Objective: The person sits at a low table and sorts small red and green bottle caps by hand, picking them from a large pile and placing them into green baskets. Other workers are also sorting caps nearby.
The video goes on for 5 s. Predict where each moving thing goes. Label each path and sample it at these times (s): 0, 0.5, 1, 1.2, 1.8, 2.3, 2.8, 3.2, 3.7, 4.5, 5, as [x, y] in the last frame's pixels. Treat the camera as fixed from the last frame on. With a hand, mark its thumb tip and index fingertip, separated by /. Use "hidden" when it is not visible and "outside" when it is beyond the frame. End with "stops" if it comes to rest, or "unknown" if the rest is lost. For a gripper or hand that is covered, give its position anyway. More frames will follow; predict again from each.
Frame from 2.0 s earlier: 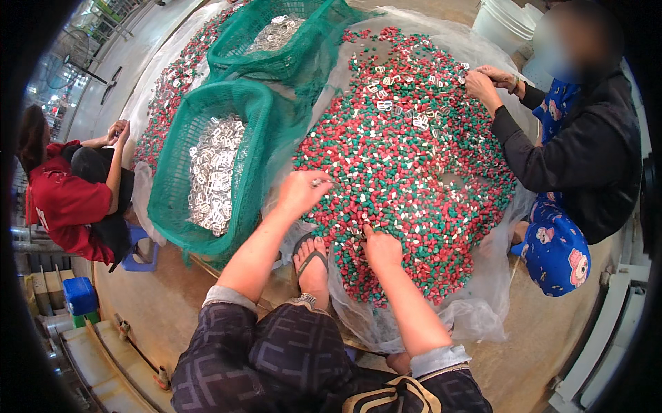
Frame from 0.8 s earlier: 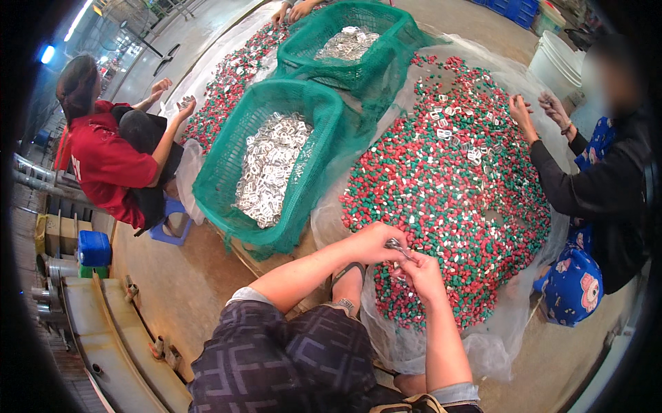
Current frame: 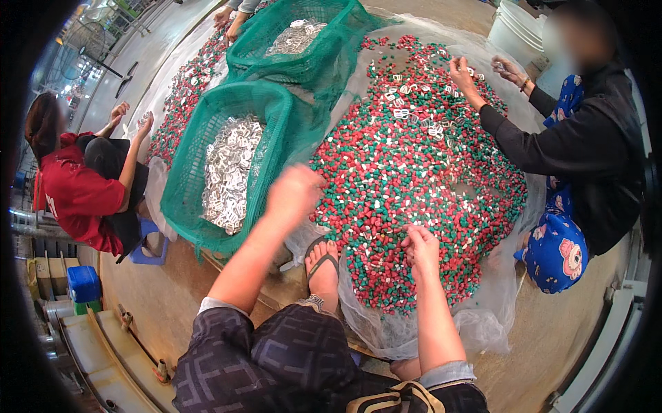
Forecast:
small bunch of silver metal buckles: [400, 244] [418, 248] [414, 249] [420, 251] [441, 248] [384, 235] hidden hidden hidden hidden hidden
pile of red, green and white pieces: [419, 176] [419, 176] [419, 176] [418, 179] [421, 178] [421, 178] [426, 177] [423, 180] [426, 183] [432, 187] [423, 184]
left hand: [316, 198]/[316, 186] [360, 225]/[359, 222] [305, 183]/[304, 171] [374, 216]/[370, 200] [383, 229]/[389, 215] [374, 236]/[372, 232] [371, 175]/[379, 169] [399, 257]/[410, 236] [423, 246]/[435, 224] [380, 171]/[376, 160] [422, 248]/[422, 225]
right hand: [411, 228]/[405, 228] [424, 223]/[410, 224] [427, 221]/[407, 222] [428, 227]/[418, 226] [456, 223]/[442, 222] [410, 222]/[393, 215] [442, 226]/[440, 220] [471, 279]/[476, 271] [466, 250]/[477, 242] [413, 246]/[426, 230] [455, 220]/[470, 214]

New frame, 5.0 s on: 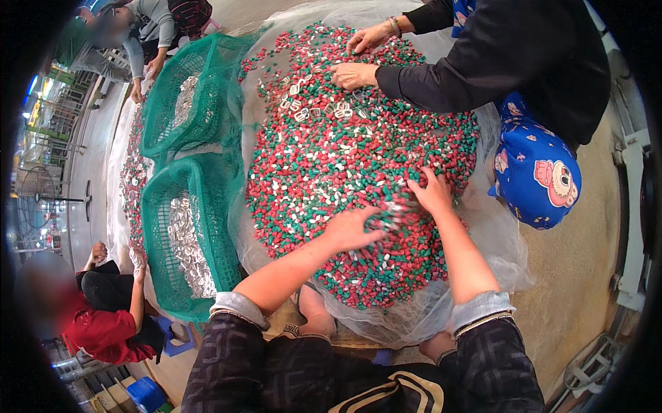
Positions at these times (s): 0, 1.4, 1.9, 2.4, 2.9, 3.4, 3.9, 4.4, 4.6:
pile of red, green and white pieces: [359, 167] [356, 159] [359, 154] [354, 152] [354, 153] [360, 165] stops
left hand: [382, 233]/[375, 209] [320, 163]/[311, 143] [307, 111]/[301, 106] [354, 131]/[358, 129] [325, 127]/[317, 119] [329, 176]/[327, 168] [307, 212]/[310, 206] [306, 186]/[303, 180] [324, 190]/[324, 188]
right hand: [410, 183]/[424, 168] [366, 171]/[368, 147] [384, 139]/[387, 130] [366, 123]/[365, 125] [366, 177]/[369, 161] [375, 227]/[376, 214] [394, 210]/[395, 202] [423, 184]/[426, 177] [413, 177]/[414, 159]

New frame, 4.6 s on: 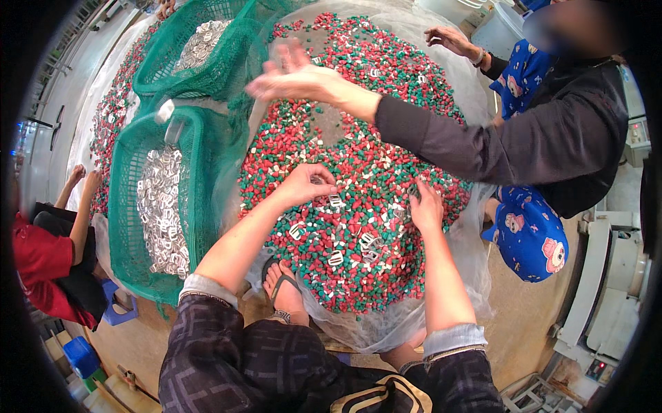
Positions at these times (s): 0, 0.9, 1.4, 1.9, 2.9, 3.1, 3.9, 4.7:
bunch of silver metal buckles: hidden hidden [415, 236] [398, 237] [411, 231] [410, 240] hidden hidden
left hand: [333, 189]/[332, 186] [354, 181]/[349, 177] [332, 200]/[331, 193] [349, 197]/[349, 195] [364, 211]/[361, 207] [385, 225]/[385, 220] [329, 217]/[335, 209] [340, 216]/[338, 211]
right hand: [412, 197]/[417, 181] [410, 215]/[421, 215] [410, 227]/[405, 227] [400, 225]/[395, 224] [409, 225]/[405, 229] [409, 221]/[401, 219] [388, 237]/[386, 227] [389, 223]/[388, 222]

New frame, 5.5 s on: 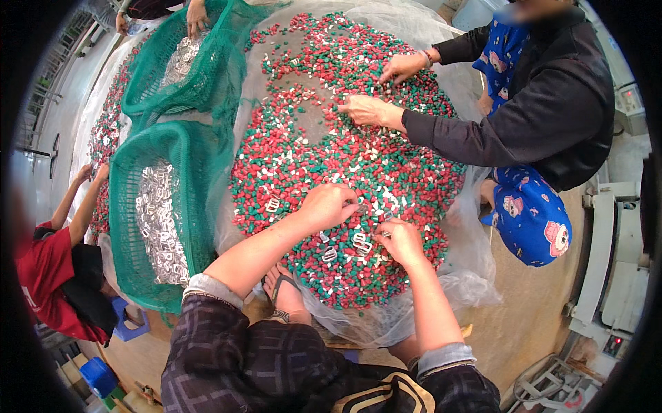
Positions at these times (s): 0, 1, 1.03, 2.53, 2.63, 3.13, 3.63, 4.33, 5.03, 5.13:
bunch of silver metal buckles: hidden [397, 224] [397, 224] [384, 241] [384, 241] [379, 241] [376, 242] [352, 237] [220, 221] [174, 212]
silver metal buckle: hidden hidden hidden [286, 231] [274, 227] [282, 231] [265, 226] hidden hidden hidden
left hand: [355, 208]/[352, 205] [348, 243]/[345, 236] [345, 244]/[341, 238] [296, 240]/[295, 231] [284, 237]/[280, 228] [294, 241]/[288, 227] [277, 236]/[270, 230] [309, 196]/[334, 203] [197, 200]/[220, 197] [149, 204]/[166, 194]
right hand: [378, 237]/[379, 230] [389, 224]/[392, 221] [387, 226]/[392, 222] [390, 223]/[384, 221] [389, 222]/[383, 220] [381, 222]/[372, 217] [384, 215]/[371, 221] [356, 210]/[349, 217] [345, 224]/[354, 203] [361, 218]/[369, 198]

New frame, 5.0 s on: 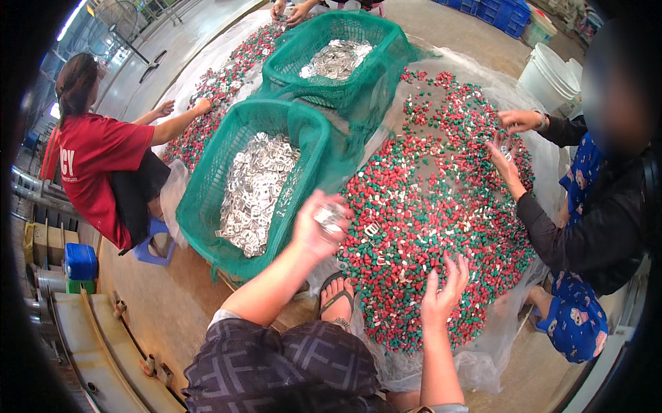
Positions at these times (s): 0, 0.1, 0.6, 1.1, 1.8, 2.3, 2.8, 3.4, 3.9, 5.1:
bunch of silver metal buckles: [329, 219] [287, 187] hidden hidden hidden hidden hidden hidden hidden hidden
silver metal buckle: [371, 229] [371, 229] [371, 229] [371, 229] [372, 229] [366, 229] [360, 229] [369, 236] [294, 181] hidden
left hand: [318, 190]/[339, 199] [268, 166]/[288, 167] [307, 187]/[306, 186] [346, 215]/[343, 213] [369, 236]/[373, 223] [374, 223]/[374, 217] [363, 218]/[363, 218] [374, 226]/[377, 230] [297, 158]/[296, 160] [397, 324]/[418, 321]
right hand: [433, 273]/[447, 259] [445, 273]/[458, 260] [440, 277]/[451, 265] [440, 277]/[448, 269] [427, 280]/[434, 273] [384, 263]/[383, 257] [402, 265]/[406, 260] [421, 277]/[424, 277] [447, 278]/[452, 270] [452, 396]/[456, 390]

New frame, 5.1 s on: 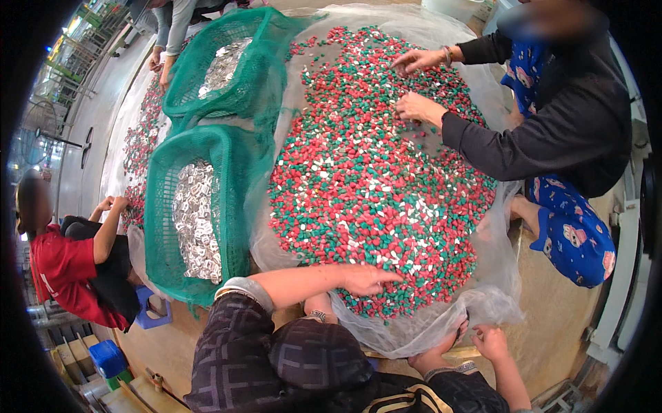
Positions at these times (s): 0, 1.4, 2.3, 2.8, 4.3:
left hand: [379, 291]/[401, 280] [338, 290]/[351, 295] [302, 265]/[320, 268] [301, 255]/[312, 254] [286, 277]/[283, 273]
right hand: [474, 339]/[477, 331] [468, 330]/[471, 324] [468, 331]/[471, 323] [470, 332]/[473, 324] [490, 292]/[496, 300]

